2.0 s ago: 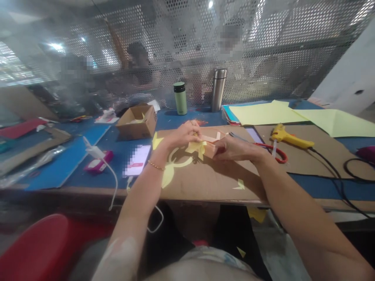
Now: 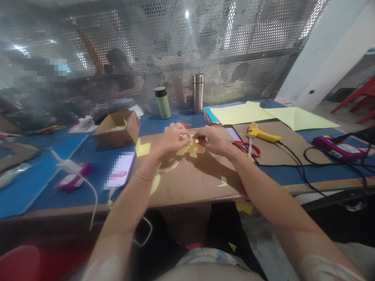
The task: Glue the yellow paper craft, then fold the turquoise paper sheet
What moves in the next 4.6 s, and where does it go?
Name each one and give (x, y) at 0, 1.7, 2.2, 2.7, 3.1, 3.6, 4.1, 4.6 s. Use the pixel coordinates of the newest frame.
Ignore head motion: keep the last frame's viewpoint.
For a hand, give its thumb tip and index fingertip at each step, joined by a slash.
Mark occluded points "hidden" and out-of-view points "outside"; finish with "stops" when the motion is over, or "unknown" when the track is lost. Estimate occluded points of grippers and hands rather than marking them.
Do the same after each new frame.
peach paper bag with yellow bow: (192, 146) (195, 148) (193, 147) (193, 134) (191, 131) (193, 128) stops
left hand: (190, 139)/(190, 141) (182, 153)/(183, 156) (179, 149)/(185, 148) (187, 122)/(191, 130) (187, 130)/(191, 129) (188, 135)/(190, 126) (191, 131)/(194, 128) (188, 132)/(192, 131)
right hand: (199, 140)/(190, 142) (200, 141)/(196, 142) (200, 139)/(196, 143) (198, 129)/(194, 133) (197, 135)/(191, 136) (192, 137)/(189, 134) (192, 135)/(189, 139) (191, 134)/(187, 137)

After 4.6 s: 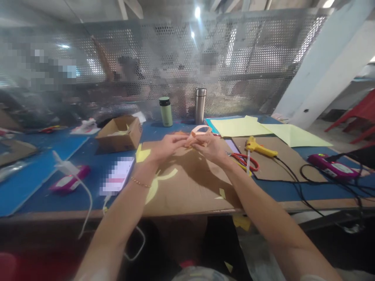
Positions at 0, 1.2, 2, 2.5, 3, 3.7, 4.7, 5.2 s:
left hand: (190, 142)/(193, 141) (192, 147)/(197, 141) (193, 146)/(196, 147) (189, 143)/(189, 144) (185, 139)/(185, 135) (194, 141)/(193, 138) (193, 141)/(192, 138) (189, 137)/(190, 141)
right hand: (192, 144)/(188, 146) (194, 146)/(188, 149) (195, 137)/(195, 143) (209, 126)/(205, 133) unknown

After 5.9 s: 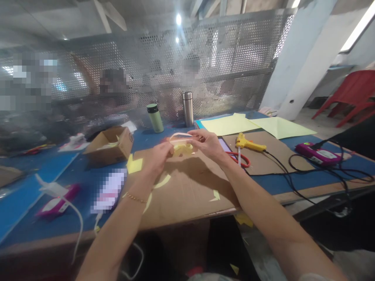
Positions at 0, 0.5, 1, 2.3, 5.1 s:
left hand: (174, 149)/(169, 153) (178, 147)/(181, 142) (179, 149)/(183, 141) (179, 151)/(183, 146) (178, 147)/(180, 142)
right hand: (186, 141)/(185, 135) (186, 142)/(185, 137) (186, 142)/(186, 138) (186, 141)/(187, 139) (184, 145)/(188, 146)

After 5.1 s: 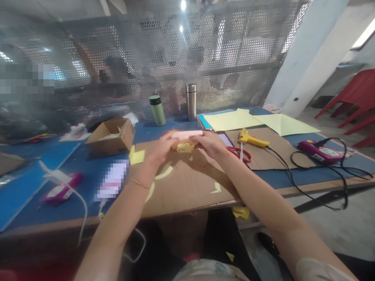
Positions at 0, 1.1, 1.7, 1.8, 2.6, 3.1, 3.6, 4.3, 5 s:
peach paper bag with yellow bow: (186, 144) (184, 147) (182, 145) (182, 145) (184, 143) (184, 143) (185, 141) stops
left hand: (181, 140)/(182, 135) (184, 139)/(186, 137) (181, 138)/(185, 134) (180, 138)/(185, 135) (181, 138)/(181, 134) (178, 135)/(178, 133) (183, 151)/(184, 131) (180, 145)/(178, 132) (183, 147)/(180, 134)
right hand: (187, 138)/(191, 139) (187, 141)/(181, 144) (189, 146)/(183, 144) (190, 144)/(184, 144) (195, 141)/(188, 141) (195, 140)/(188, 139) (195, 140)/(189, 138) (197, 133)/(192, 132) (192, 135)/(198, 143)

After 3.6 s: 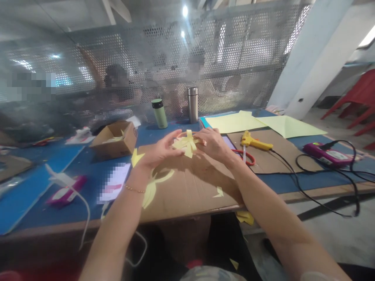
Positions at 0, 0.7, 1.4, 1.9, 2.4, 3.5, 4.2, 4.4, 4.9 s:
left hand: (185, 154)/(186, 134) (182, 147)/(180, 134) (185, 150)/(182, 137) (187, 152)/(185, 137) (181, 147)/(184, 137) (181, 144)/(182, 140) (178, 143)/(178, 137) (175, 141)/(175, 135) (176, 141)/(175, 135)
right hand: (197, 143)/(191, 141) (199, 136)/(194, 135) (194, 138)/(200, 146) (196, 138)/(197, 143) (196, 138)/(198, 144) (196, 141)/(197, 146) (199, 132)/(201, 139) (197, 138)/(193, 135) (195, 142)/(190, 139)

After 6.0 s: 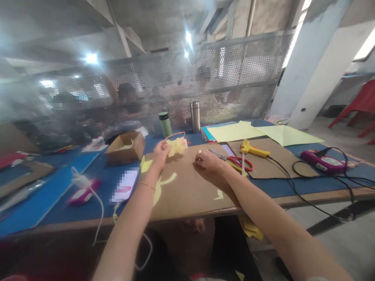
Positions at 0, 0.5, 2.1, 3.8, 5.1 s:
peach paper bag with yellow bow: (176, 146) (175, 143) (187, 149) (181, 150) (183, 147)
right hand: (197, 161)/(196, 164) (197, 154)/(198, 158) (192, 144)/(194, 144) (190, 154)/(186, 136) (194, 153)/(187, 141)

